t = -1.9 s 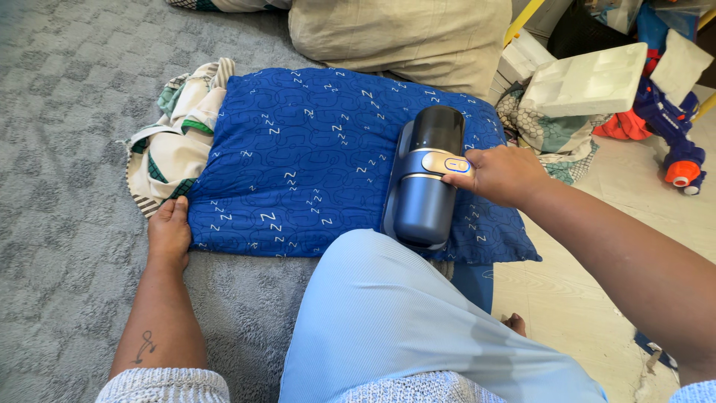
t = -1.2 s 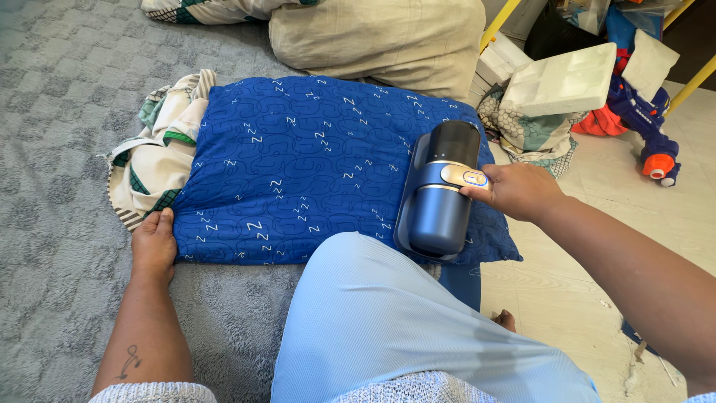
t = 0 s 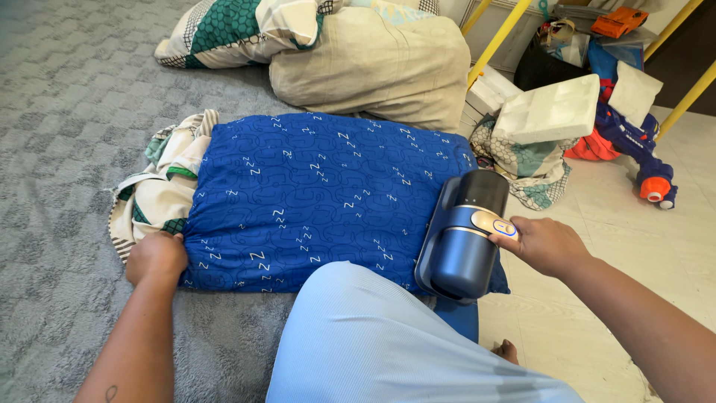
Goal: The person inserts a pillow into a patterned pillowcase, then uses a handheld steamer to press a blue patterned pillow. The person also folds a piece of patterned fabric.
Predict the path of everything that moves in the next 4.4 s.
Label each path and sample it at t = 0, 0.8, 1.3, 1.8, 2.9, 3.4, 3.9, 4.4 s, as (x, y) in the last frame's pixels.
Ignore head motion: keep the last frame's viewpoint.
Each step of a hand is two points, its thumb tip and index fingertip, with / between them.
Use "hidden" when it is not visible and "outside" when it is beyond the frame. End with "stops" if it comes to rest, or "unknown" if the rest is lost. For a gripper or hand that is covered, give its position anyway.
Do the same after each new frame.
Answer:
blue and black handheld cleaner: (464, 236) (485, 253) (507, 259) (359, 140) (260, 155) (304, 158) (327, 166) (385, 170)
left hand: (179, 235)/(167, 242) (228, 205)/(186, 211) (222, 221)/(194, 194) (213, 217)/(196, 207) (200, 220)/(198, 216) (202, 221)/(200, 217) stops
right hand: (489, 239)/(510, 242) (515, 257)/(531, 261) (540, 262)/(560, 258) (386, 139)/(407, 122) (265, 151)/(294, 141) (311, 153)/(339, 144) (343, 161)/(368, 156) (398, 161)/(423, 158)

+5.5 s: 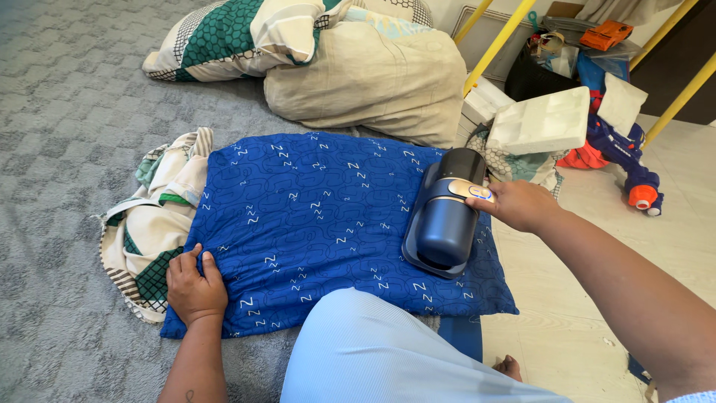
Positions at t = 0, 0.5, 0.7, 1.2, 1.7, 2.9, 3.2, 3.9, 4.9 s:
blue and black handheld cleaner: (446, 212) (471, 228) (480, 236) (504, 239) (361, 152) (336, 160) (358, 161) (380, 167) (421, 196)
left hand: (208, 254)/(200, 248) (206, 255)/(198, 248) (206, 254)/(197, 247) (244, 209)/(224, 182) (216, 204)/(206, 186) (226, 204)/(224, 190) stops
right hand: (466, 203)/(490, 200) (496, 220)/(516, 225) (507, 226)/(525, 234) (528, 228)/(552, 233) (386, 142)/(405, 139) (347, 143)/(373, 143) (370, 145)/(393, 147) (394, 151)/(416, 155) (440, 182)/(466, 197)

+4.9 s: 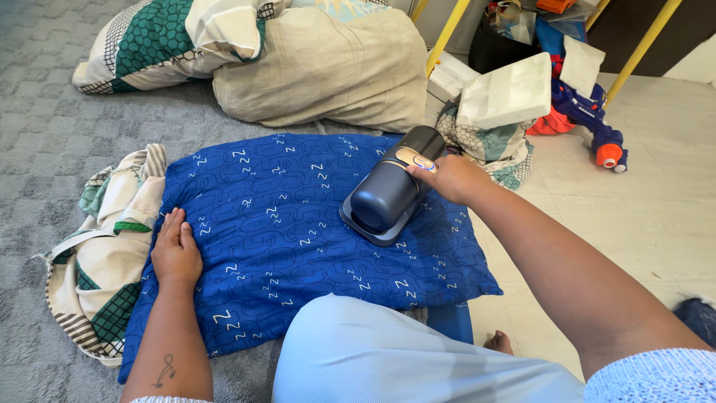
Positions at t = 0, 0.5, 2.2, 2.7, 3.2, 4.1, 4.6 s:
blue and black handheld cleaner: (392, 186) (416, 210) (511, 287) (593, 275) (584, 274) (175, 254) (180, 251)
blue pillow with Z pattern: (308, 237) (308, 237) (342, 189) (420, 55) (328, 234) (356, 224) (343, 222)
left hand: (184, 224)/(182, 211) (184, 225)/(180, 212) (280, 60)/(266, 30) outside (116, 266)/(95, 278) (122, 298)/(152, 285) (141, 282)/(165, 281)
right hand: (409, 170)/(438, 181) (435, 197)/(462, 214) (554, 283)/(571, 310) (645, 287)/(657, 328) (610, 273)/(637, 291) (177, 244)/(225, 215) (183, 246)/(226, 216)

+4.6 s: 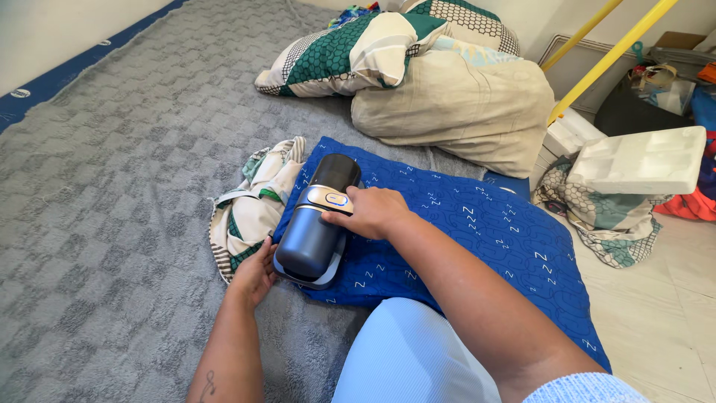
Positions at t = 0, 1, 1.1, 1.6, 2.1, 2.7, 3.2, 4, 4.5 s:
blue and black handheld cleaner: (317, 221) (338, 227) (344, 229) (363, 232) (384, 230) (421, 232) (416, 230) (438, 235) (447, 239)
blue pillow with Z pattern: (439, 237) (427, 241) (427, 241) (425, 241) (425, 242) (437, 248) stops
left hand: (268, 241)/(282, 246) (272, 251)/(275, 254) (273, 251)/(275, 254) (274, 251)/(277, 254) (276, 252)/(279, 254) (286, 230)/(284, 230) (350, 211)/(349, 190) (351, 212)/(352, 199) (351, 213)/(351, 200)
right hand: (323, 216)/(352, 204) (343, 215)/(374, 213) (349, 216)/(380, 214) (370, 218)/(399, 216) (396, 215)/(424, 215) (437, 214)/(463, 216) (433, 204)/(453, 207) (467, 200)/(486, 228) (485, 206)/(501, 238)

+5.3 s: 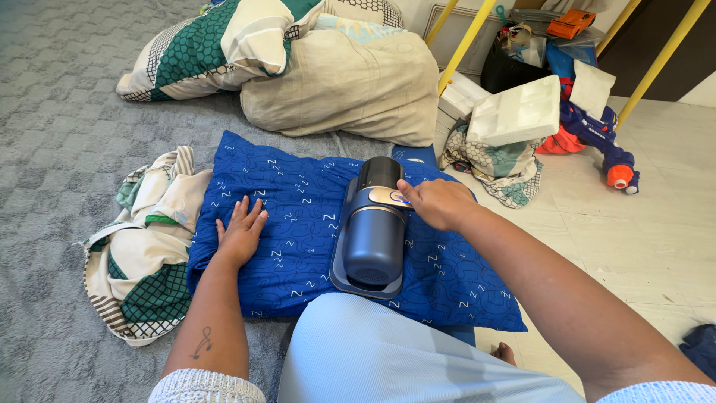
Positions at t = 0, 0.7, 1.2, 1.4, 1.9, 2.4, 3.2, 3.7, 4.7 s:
blue and black handheld cleaner: (373, 226) (374, 227) (396, 234) (405, 238) (418, 241) (437, 248) (477, 269) (489, 278) (348, 153)
right hand: (400, 184)/(423, 214) (395, 188)/(422, 213) (419, 198)/(448, 223) (429, 203)/(458, 229) (445, 208)/(474, 236) (467, 218)/(487, 245) (519, 241)/(528, 266) (537, 251)/(548, 281) (381, 101)/(408, 131)

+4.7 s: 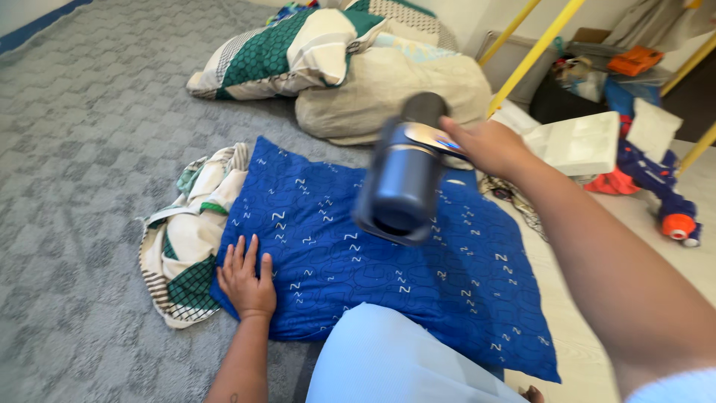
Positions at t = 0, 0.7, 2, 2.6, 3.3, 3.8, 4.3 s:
blue and black handheld cleaner: (403, 170) (313, 183) (386, 202) (406, 207) (437, 217) (461, 227) (485, 236)
left hand: (271, 255)/(255, 236) (246, 251)/(241, 236) (249, 252)/(243, 238) stops
right hand: (445, 125)/(465, 156) (331, 140)/(356, 163) (397, 167)/(429, 184) (423, 177)/(457, 196) (457, 189)/(488, 209) (489, 202)/(517, 222) (516, 212)/(547, 240)

